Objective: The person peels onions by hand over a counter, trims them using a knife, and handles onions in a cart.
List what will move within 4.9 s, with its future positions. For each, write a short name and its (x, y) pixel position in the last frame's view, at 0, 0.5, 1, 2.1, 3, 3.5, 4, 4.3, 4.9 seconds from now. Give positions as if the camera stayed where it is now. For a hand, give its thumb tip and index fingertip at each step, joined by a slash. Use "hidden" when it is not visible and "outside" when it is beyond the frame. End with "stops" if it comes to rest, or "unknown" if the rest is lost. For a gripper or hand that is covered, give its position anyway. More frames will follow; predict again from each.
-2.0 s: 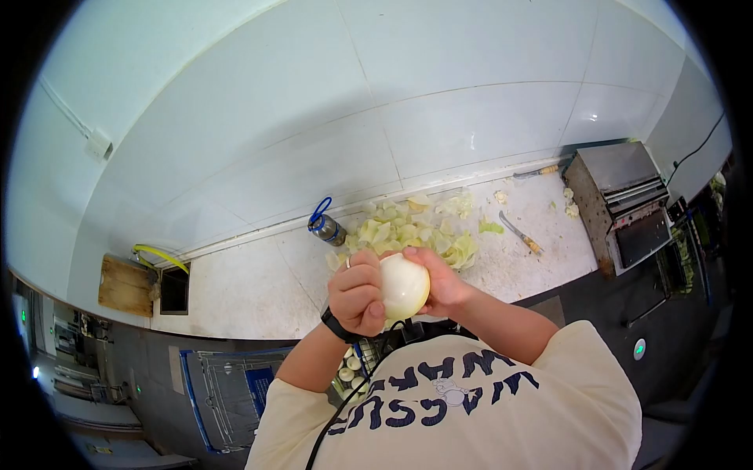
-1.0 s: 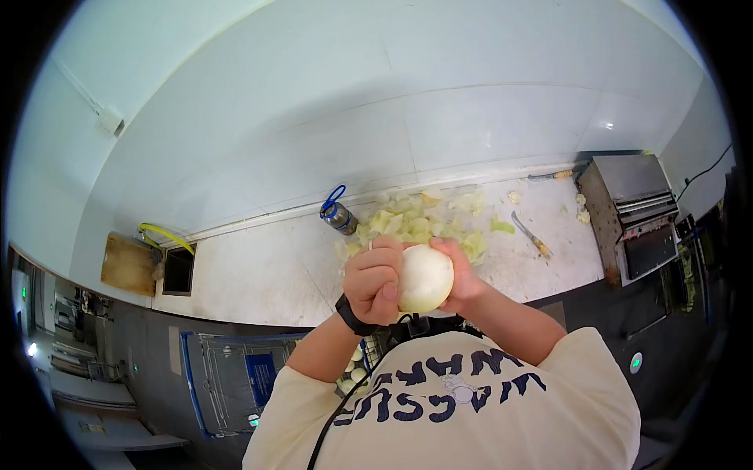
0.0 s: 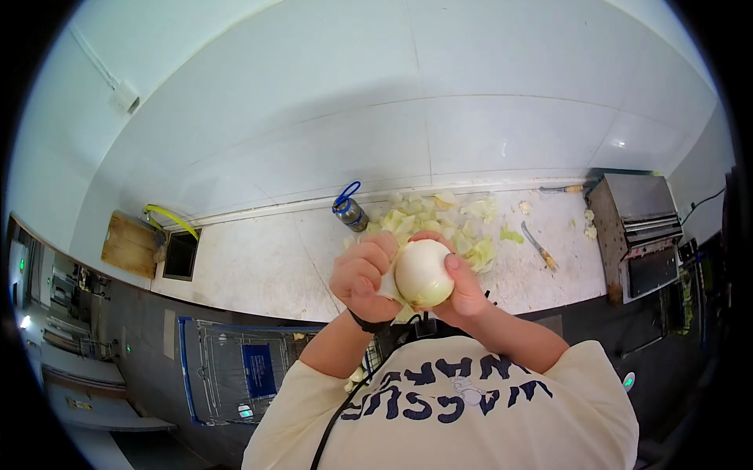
white onion: (424, 273) (442, 243) (456, 239) (434, 255) (456, 211) (449, 216) (434, 240) (430, 249) (429, 276)
left hand: (363, 282)/(375, 288) (331, 257)/(347, 268) (447, 242)/(445, 219) (415, 263)/(404, 262) (390, 254)/(374, 263) (437, 232)/(436, 210) (446, 270)/(431, 260) (439, 282)/(420, 281) (316, 288)/(363, 283)
right hand: (450, 256)/(416, 240) (466, 231)/(428, 225) (473, 224)/(453, 211) (439, 234)/(420, 242) (478, 205)/(451, 198) (472, 203)/(447, 198) (435, 223)/(422, 216) (421, 244)/(415, 226) (451, 260)/(405, 244)

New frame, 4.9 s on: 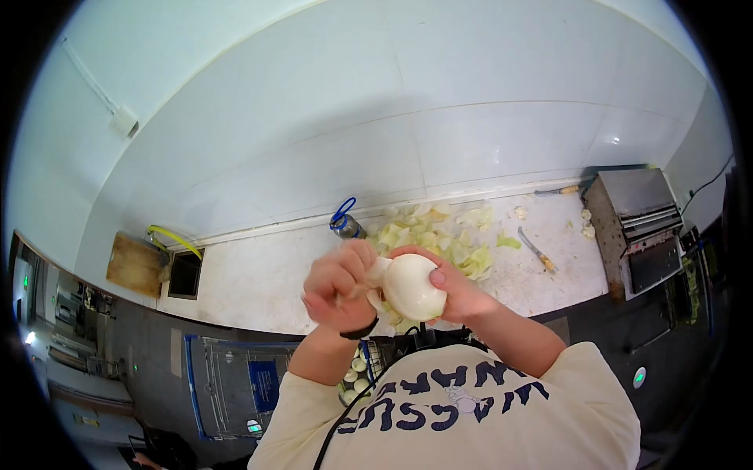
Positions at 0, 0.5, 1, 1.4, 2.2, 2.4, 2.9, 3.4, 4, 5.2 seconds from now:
white onion: (414, 287) (423, 265) (436, 244) (432, 245) (433, 262) (430, 259) (425, 277) (422, 266) (419, 272) (393, 278)
left hand: (301, 300)/(349, 295) (357, 197)/(358, 195) (414, 260)/(416, 245) (398, 253)/(399, 242) (427, 266)/(433, 240) (427, 271)/(423, 245) (416, 267)/(404, 268) (393, 231)/(400, 244) (381, 225)/(391, 253) (354, 255)/(365, 273)
right hand: (432, 270)/(391, 257) (440, 267)/(420, 230) (418, 264)/(437, 226) (419, 266)/(440, 224) (434, 273)/(425, 231) (425, 286)/(421, 234) (416, 301)/(409, 253) (421, 276)/(416, 236) (418, 285)/(414, 241) (394, 301)/(390, 251)

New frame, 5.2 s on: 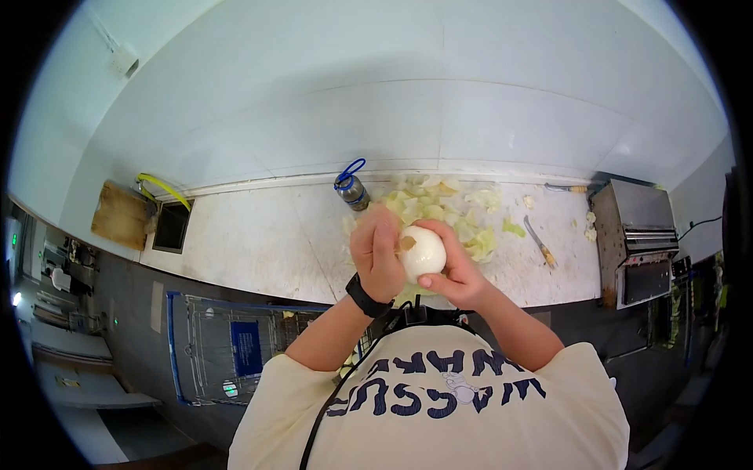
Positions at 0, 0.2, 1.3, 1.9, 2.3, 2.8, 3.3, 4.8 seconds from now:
white onion: (421, 254) (407, 253) (482, 262) (540, 270) (541, 268) (520, 266) (438, 265) (432, 253)
left hand: (383, 223)/(390, 245) (373, 219)/(384, 237) (477, 249)/(475, 247) (561, 265)/(542, 252) (552, 257)/(546, 252) (539, 254)/(513, 261) (432, 241)/(423, 261) (340, 181)/(357, 194)
right hand: (418, 280)/(418, 223) (411, 276)/(412, 223) (494, 246)/(479, 227) (536, 242)/(514, 242) (538, 239)/(519, 240) (514, 241)/(491, 243) (448, 238)/(421, 242) (443, 264)/(432, 219)

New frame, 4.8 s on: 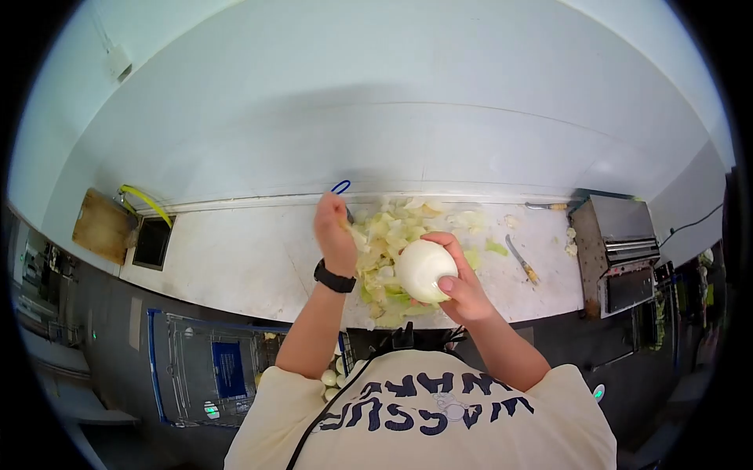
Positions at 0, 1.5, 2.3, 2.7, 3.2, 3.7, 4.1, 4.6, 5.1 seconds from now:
white onion: (426, 271) (418, 257) (430, 236) (420, 252) (410, 264) (401, 269) (410, 267) (436, 257) (423, 246)
left hand: (333, 202)/(349, 214) (385, 247)/(382, 262) (431, 251)/(422, 240) (418, 262)/(408, 251) (411, 278)/(396, 277) (374, 271)/(371, 281) (309, 211)/(331, 238) (415, 259)/(419, 241) (411, 265)/(413, 241)
right hand: (439, 281)/(425, 239) (432, 260)/(415, 228) (445, 232)/(434, 213) (424, 242)/(416, 230) (412, 252)/(403, 240) (403, 258)/(389, 247) (432, 254)/(407, 240) (461, 233)/(427, 233) (446, 235)/(416, 226)

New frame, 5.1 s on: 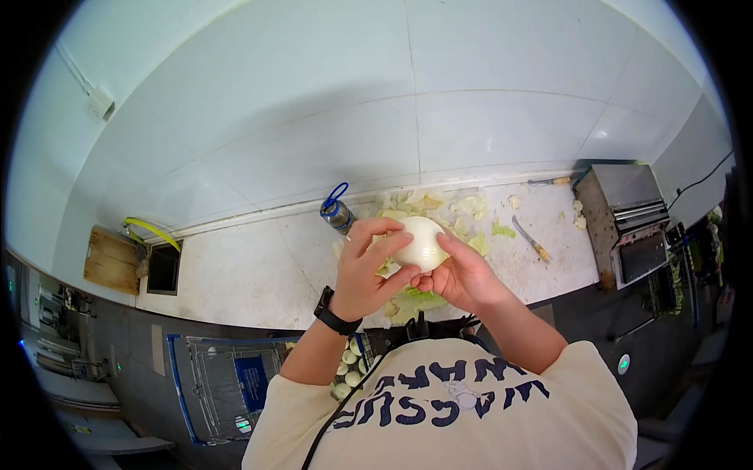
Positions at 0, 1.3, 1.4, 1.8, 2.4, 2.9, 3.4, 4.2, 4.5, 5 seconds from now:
white onion: (421, 244) (412, 263) (412, 262) (417, 269) (419, 272) (419, 274) (420, 280) (425, 278) (429, 274) (432, 271)
left hand: (411, 264)/(409, 240) (400, 280)/(399, 260) (397, 281)/(396, 261) (404, 280)/(402, 267) (395, 275)/(404, 262) (388, 280)/(389, 276) (381, 288)/(397, 277) (390, 282)/(398, 268) (404, 286)/(406, 273) (403, 285)/(400, 273)
right hand: (443, 230)/(412, 224) (429, 258)/(411, 234) (429, 257)/(412, 235) (430, 258)/(412, 244) (434, 252)/(414, 249) (434, 253)/(415, 254) (424, 261)/(417, 263) (436, 254)/(420, 249) (444, 255)/(419, 247) (453, 245)/(418, 244)

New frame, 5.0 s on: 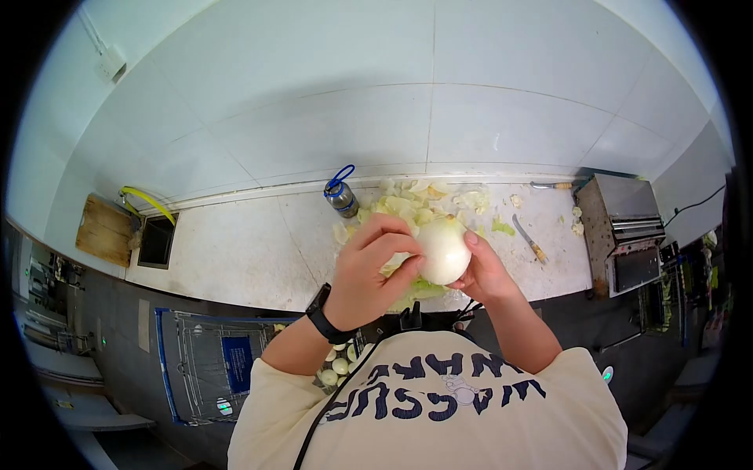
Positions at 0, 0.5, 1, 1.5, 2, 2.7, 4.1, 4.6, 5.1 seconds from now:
white onion: (444, 251) (436, 241) (431, 249) (437, 231) (444, 225) (455, 241) (511, 237) (524, 235) (531, 238)
curved knife with wooden handle: (529, 240) (529, 240) (529, 240) (529, 240) (529, 240) (529, 240) (563, 226) stops
left hand: (418, 261)/(417, 248) (405, 261)/(409, 252) (412, 254)/(413, 246) (401, 252)/(400, 252) (381, 235)/(384, 213) (457, 262)/(448, 220) (524, 236)/(498, 218) (537, 232)/(508, 214) (546, 235)/(514, 215)
right hand: (468, 226)/(430, 225) (459, 223)/(430, 218) (451, 230)/(423, 235) (467, 214)/(431, 220) (473, 205)/(435, 203) (446, 273)/(466, 216) (564, 251)/(562, 240) (561, 255)/(563, 247) (562, 253)/(565, 251)

